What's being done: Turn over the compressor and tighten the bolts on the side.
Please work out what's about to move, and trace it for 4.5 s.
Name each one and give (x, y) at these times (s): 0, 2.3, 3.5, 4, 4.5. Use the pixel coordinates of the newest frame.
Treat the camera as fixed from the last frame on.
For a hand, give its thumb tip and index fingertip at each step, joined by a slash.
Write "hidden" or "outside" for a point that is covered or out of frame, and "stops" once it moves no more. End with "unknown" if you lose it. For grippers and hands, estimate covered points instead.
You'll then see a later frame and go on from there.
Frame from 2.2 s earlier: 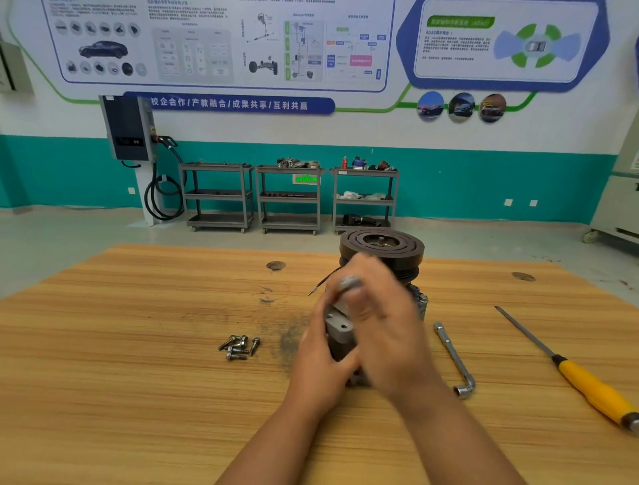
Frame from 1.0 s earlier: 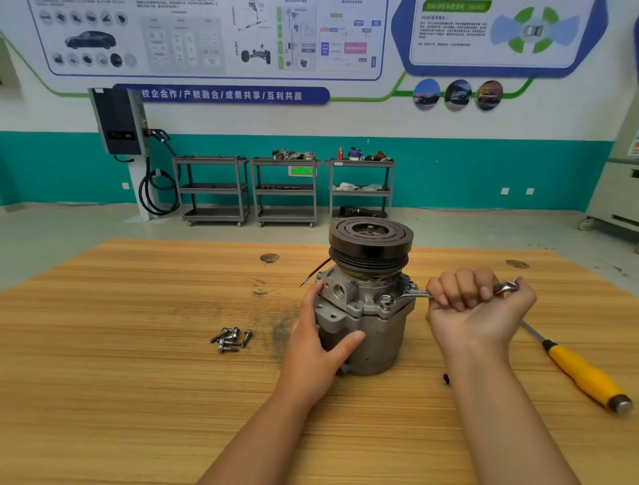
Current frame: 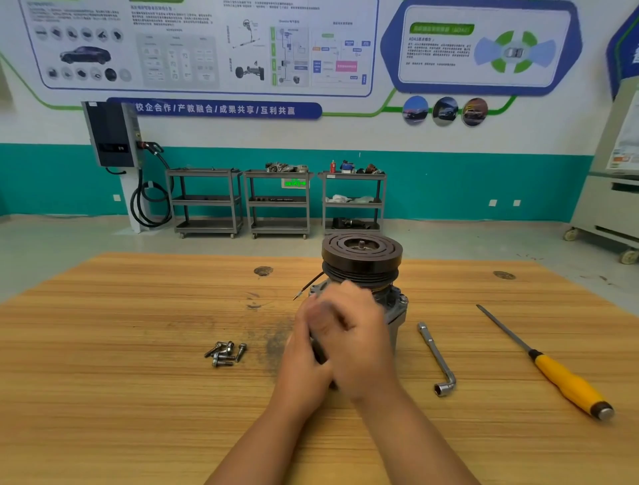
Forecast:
silver offset ring wrench: hidden hidden (435, 328) (328, 323) (384, 276)
left hand: (346, 343)/(325, 300) (350, 341)/(316, 286) (354, 342)/(316, 288) unknown
right hand: (319, 298)/(302, 330) (357, 250)/(320, 274) (519, 341)/(445, 335) (284, 324)/(285, 310) (429, 228)/(379, 256)

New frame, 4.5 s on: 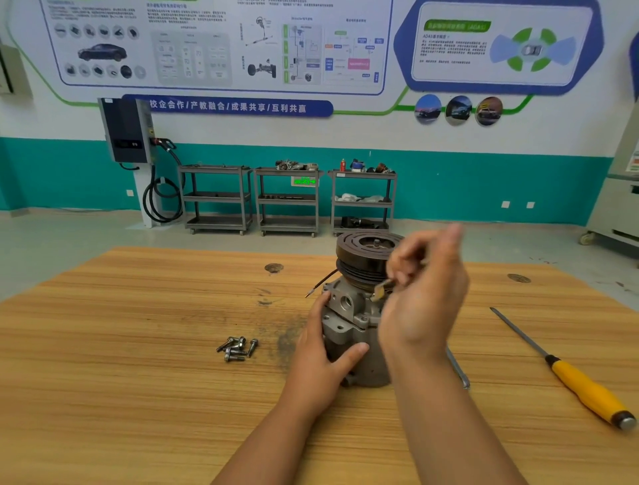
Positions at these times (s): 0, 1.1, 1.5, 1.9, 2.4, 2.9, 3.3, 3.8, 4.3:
silver offset ring wrench: (404, 275) (456, 323) (387, 346) (330, 309) (445, 271) (440, 299) (451, 339) (335, 323) (441, 276)
right hand: (452, 227)/(399, 255) (535, 322)/(485, 310) (357, 375)/(349, 337) (286, 292)/(298, 285) (505, 233)/(463, 261) (495, 282)/(466, 294) (522, 362)/(449, 349) (284, 326)/(304, 316) (502, 245)/(451, 266)

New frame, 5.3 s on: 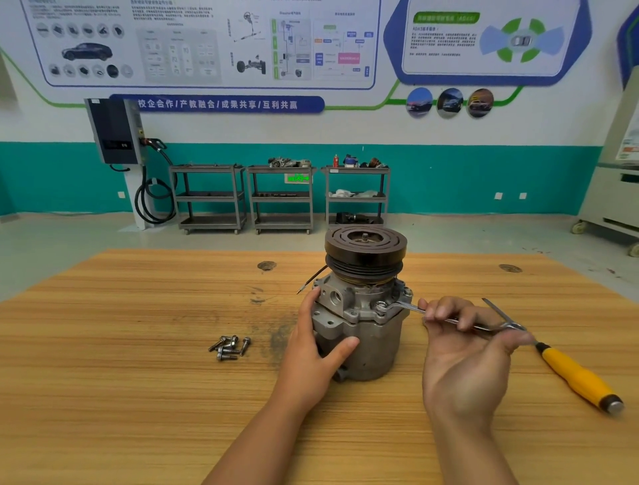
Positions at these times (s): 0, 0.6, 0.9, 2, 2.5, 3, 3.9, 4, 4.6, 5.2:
silver offset ring wrench: (449, 320) (346, 320) (341, 290) (424, 287) (432, 289) (442, 290) (449, 314) (444, 323) (440, 296) (437, 273)
left hand: (357, 335)/(320, 282) (340, 346)/(330, 315) (351, 327)/(331, 290) (360, 337)/(322, 281) stops
right hand: (536, 325)/(457, 328) (314, 319)/(320, 303) (321, 285)/(311, 306) (471, 262)/(447, 278) unknown

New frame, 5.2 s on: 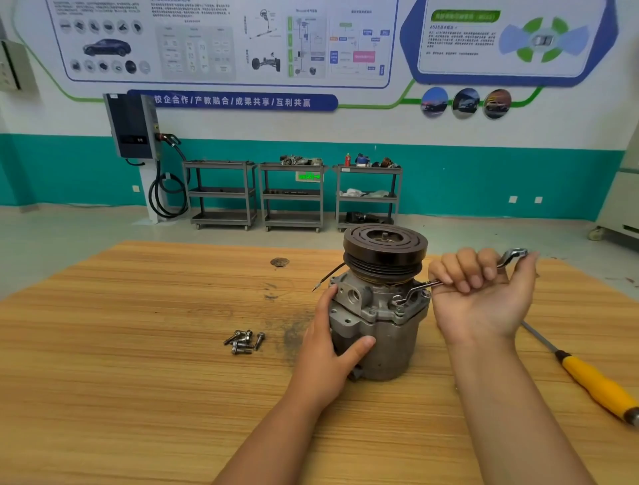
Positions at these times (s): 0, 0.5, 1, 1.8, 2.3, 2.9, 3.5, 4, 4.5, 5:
silver offset ring wrench: (459, 275) (458, 306) (471, 313) (444, 272) (444, 283) (466, 317) (375, 328) (335, 288) (450, 284) (466, 313)
left hand: (378, 337)/(339, 278) (375, 335)/(339, 279) (374, 335)/(338, 279) (375, 337)/(338, 279) (375, 334)/(340, 279) (374, 333)/(338, 279) (364, 341)/(344, 288) (363, 343)/(341, 295) (373, 335)/(339, 279) (375, 334)/(337, 279)
right hand: (527, 251)/(486, 280) (512, 297)/(491, 311) (562, 321)/(487, 323) (514, 240)/(445, 275) (494, 253)/(470, 267) (543, 309)/(497, 318) (332, 336)/(338, 322) (321, 282)/(312, 278) (505, 259)/(479, 274) (557, 313)/(490, 316)

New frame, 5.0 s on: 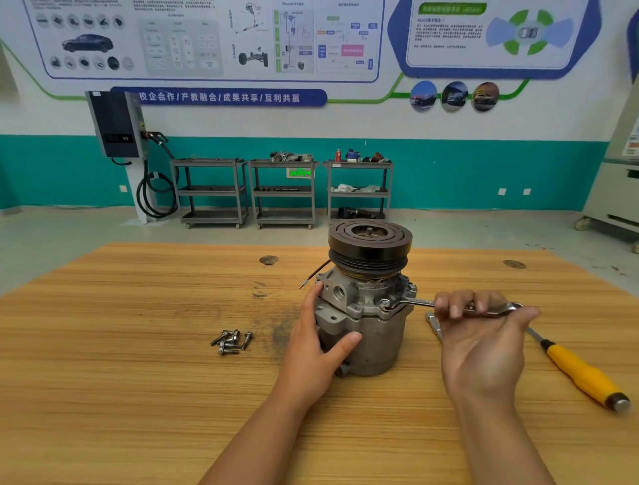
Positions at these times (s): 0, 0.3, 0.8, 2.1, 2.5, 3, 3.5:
silver offset ring wrench: (451, 306) (430, 333) (331, 309) (440, 294) (447, 296) (396, 333) (318, 302)
left hand: (362, 329)/(323, 275) (361, 331)/(324, 276) (330, 330)/(333, 311) (364, 334)/(325, 275) (362, 332)/(325, 274) (359, 333)/(325, 276) (341, 334)/(322, 302)
right hand: (539, 303)/(474, 308) (483, 355)/(412, 330) (313, 307)/(316, 295) (485, 278)/(457, 288) (502, 282)/(463, 289) (395, 343)/(367, 327) (304, 302)/(306, 297)

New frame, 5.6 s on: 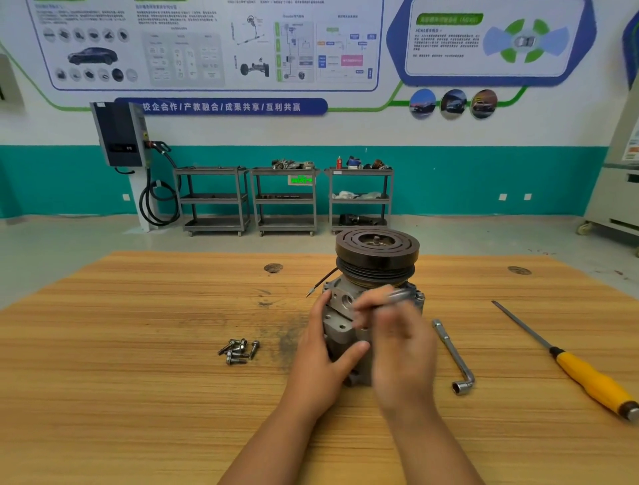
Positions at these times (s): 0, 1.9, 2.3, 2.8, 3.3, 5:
silver offset ring wrench: (387, 299) (413, 307) (452, 302) (462, 330) (359, 337) (343, 319)
left hand: (362, 343)/(341, 297) (364, 342)/(338, 291) (367, 340)/(334, 288) (366, 339)/(331, 287) (350, 352)/(330, 301) (354, 351)/(339, 309)
right hand: (374, 296)/(348, 305) (418, 293)/(372, 308) (509, 291)/(465, 304) (522, 335)/(438, 324) (335, 333)/(338, 322) (311, 316)/(316, 310)

